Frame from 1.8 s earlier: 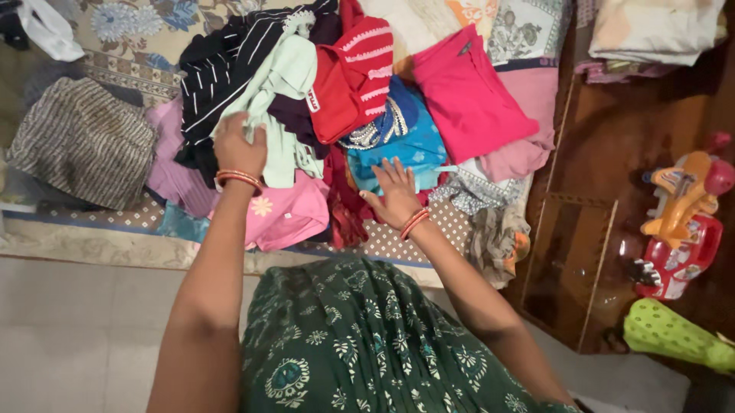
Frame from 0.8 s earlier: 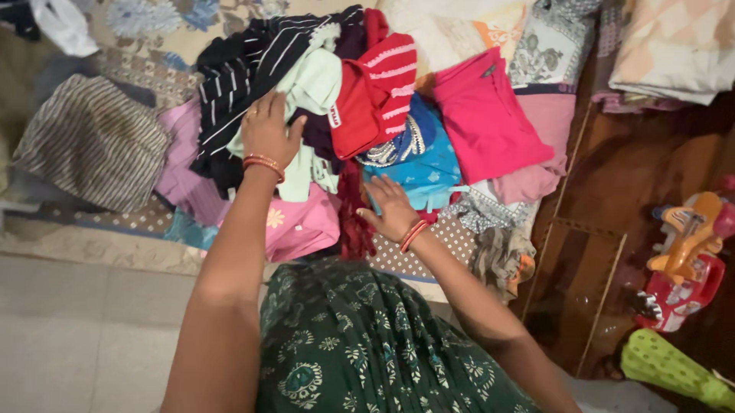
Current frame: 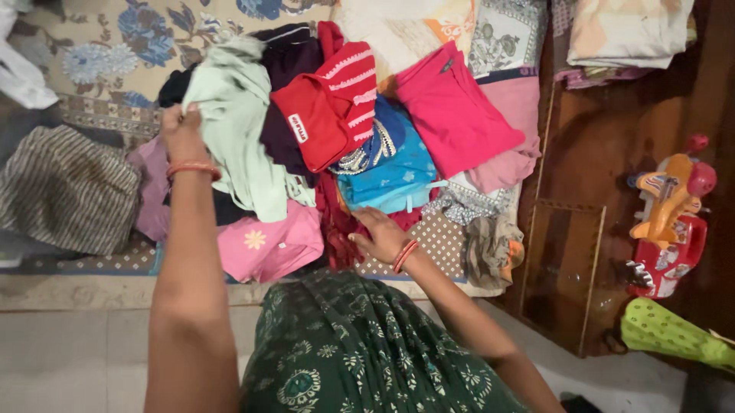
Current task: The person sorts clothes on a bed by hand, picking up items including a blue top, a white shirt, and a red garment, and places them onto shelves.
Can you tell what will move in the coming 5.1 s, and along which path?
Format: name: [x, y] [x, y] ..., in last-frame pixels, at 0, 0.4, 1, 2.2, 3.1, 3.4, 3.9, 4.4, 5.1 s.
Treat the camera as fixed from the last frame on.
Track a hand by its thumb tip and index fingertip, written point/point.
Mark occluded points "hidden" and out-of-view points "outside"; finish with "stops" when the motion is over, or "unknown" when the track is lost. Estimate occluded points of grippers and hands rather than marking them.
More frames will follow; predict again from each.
pale mint buttoned top: [239, 124] [221, 168] [219, 171] [273, 200] [471, 182] [362, 215] [346, 214] [343, 216] [369, 220]
left hand: [195, 107]/[192, 114] [190, 228]/[184, 232] [191, 170]/[161, 162] [319, 237]/[299, 205] [367, 273]/[365, 249] [316, 240]/[323, 223] [291, 246]/[268, 238] [315, 246]/[304, 227] [334, 190]/[335, 165]
right hand: [352, 237]/[354, 211] [338, 242]/[338, 215] [334, 245]/[334, 218] [347, 231]/[335, 212] [505, 222]/[493, 201] [353, 296]/[345, 262] [397, 245]/[397, 222] [388, 210]/[396, 180] [430, 276]/[429, 266]

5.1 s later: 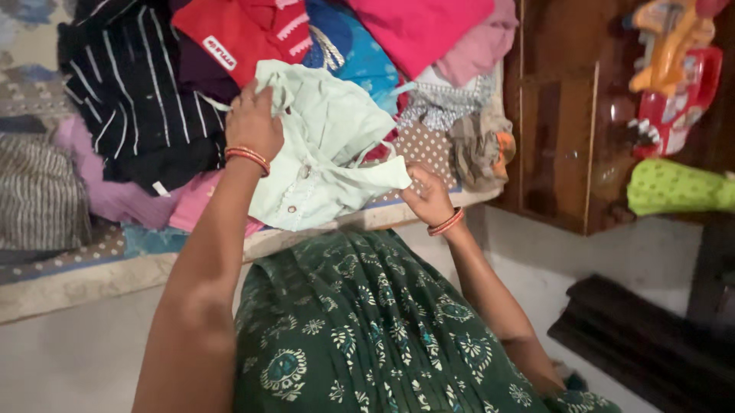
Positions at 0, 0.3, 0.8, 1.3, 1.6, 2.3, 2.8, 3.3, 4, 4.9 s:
pale mint buttoned top: [322, 143] [323, 151] [324, 168] [323, 159] [322, 152] [311, 145] [313, 144] [315, 145] [316, 147] [321, 181]
left hand: [278, 120]/[268, 90] [280, 116]/[272, 88] [271, 133]/[266, 124] [291, 140]/[263, 104] [287, 114]/[278, 105] [250, 183]/[228, 174] [299, 196]/[284, 196] [296, 216]/[287, 218] [303, 215]/[302, 209] [316, 228]/[307, 197]
right hand: [402, 188]/[399, 177] [398, 201]/[397, 194] [396, 196]/[397, 193] [386, 185]/[390, 174] [384, 171]/[388, 157] [390, 158]/[394, 138] [377, 186]/[372, 174] [366, 203]/[364, 193] [341, 201]/[337, 195] [325, 234]/[317, 216]

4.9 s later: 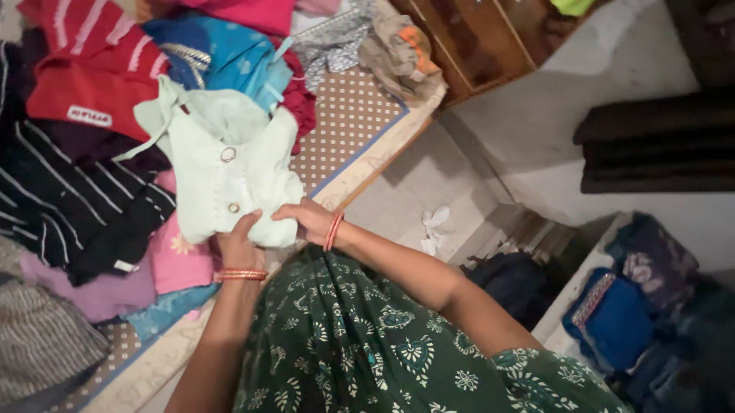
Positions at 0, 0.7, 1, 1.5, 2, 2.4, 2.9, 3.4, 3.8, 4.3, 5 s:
pale mint buttoned top: [227, 166] [320, 182] [435, 238] [543, 369] [536, 385] [551, 385] [603, 345] [672, 318] [695, 291] [691, 266] [676, 256]
left hand: [260, 213]/[239, 193] [314, 205]/[319, 173] [399, 261]/[421, 229] [485, 365]/[519, 344] [535, 390]/[584, 365] [565, 371]/[592, 336] [579, 294]/[591, 279] [588, 256]/[598, 248] [640, 260]/[645, 252] [684, 259]/[683, 250] [653, 245]/[648, 235]
right hand: [275, 215]/[263, 205] [396, 235]/[399, 214] [453, 271]/[468, 244] [505, 372]/[553, 315] [488, 388]/[505, 345] [514, 383]/[532, 360] [580, 359]/[596, 353] [656, 333]/[669, 336] [691, 309]/[695, 310] [697, 291]/[692, 287] [650, 243]/[671, 254]

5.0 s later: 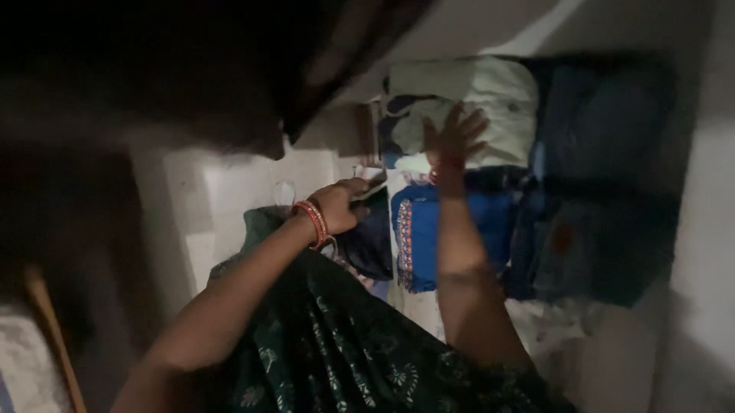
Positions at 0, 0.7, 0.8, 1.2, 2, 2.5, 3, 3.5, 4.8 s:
left hand: [367, 212]/[366, 184] [203, 275]/[191, 255] [175, 302]/[163, 285] outside/[100, 407] outside outside outside outside outside
right hand: [425, 121]/[464, 104] [257, 252]/[250, 214] [239, 271]/[226, 235] [175, 350]/[144, 322] outside outside outside outside outside

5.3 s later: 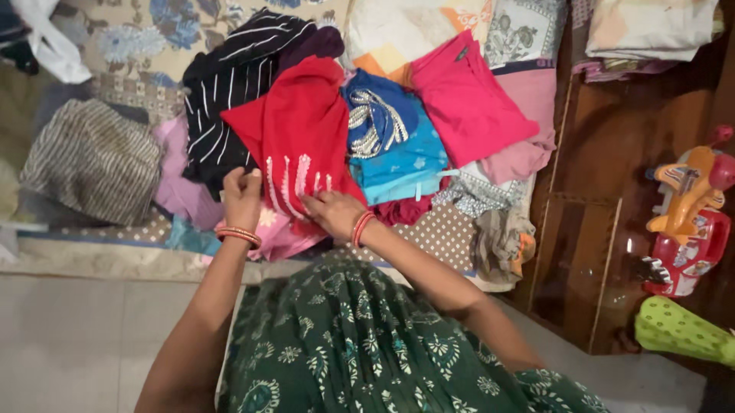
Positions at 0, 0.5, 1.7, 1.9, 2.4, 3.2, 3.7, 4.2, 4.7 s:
red garment with pink lace stripes: [296, 138] [298, 144] [301, 154] [307, 165] [362, 220] [318, 149] [314, 184] [318, 201] [330, 254]
left hand: [255, 173]/[244, 168] [284, 171]/[265, 161] [279, 210]/[289, 200] [288, 218]/[298, 203] [317, 242]/[325, 217] [296, 229]/[297, 217] [301, 267]/[302, 256] [310, 279]/[310, 259] [322, 313]/[322, 286]
right hand: [316, 215]/[304, 193] [352, 225]/[348, 198] [340, 201]/[327, 198] [341, 207]/[332, 207] [438, 229]/[422, 199] [368, 219]/[366, 217] [359, 252]/[356, 249] [363, 282]/[366, 243] [399, 303]/[400, 294]

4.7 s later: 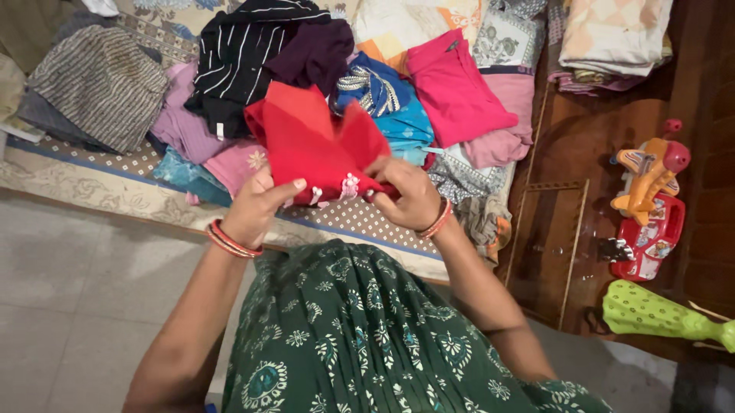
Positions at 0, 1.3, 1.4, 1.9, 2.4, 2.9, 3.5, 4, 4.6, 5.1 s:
red garment with pink lace stripes: [316, 147] [314, 121] [300, 127] [300, 127] [297, 119] [298, 120] [224, 117] [236, 111] [232, 108] [217, 113]
left hand: [301, 184]/[305, 162] [224, 148]/[216, 139] [215, 154]/[208, 147] [305, 163]/[297, 152] [341, 127]/[342, 90] [328, 119]/[329, 114] [75, 147]/[75, 145] [296, 150]/[294, 142] [292, 169]/[288, 155] [232, 129]/[253, 134]
right hand: [376, 189]/[378, 177] [262, 171]/[256, 139] [269, 203]/[253, 181] [364, 183]/[362, 168] [373, 202]/[375, 188] [370, 210]/[372, 197] [370, 184]/[371, 172] [397, 154]/[397, 152] [401, 116]/[406, 113] [311, 183]/[294, 167]

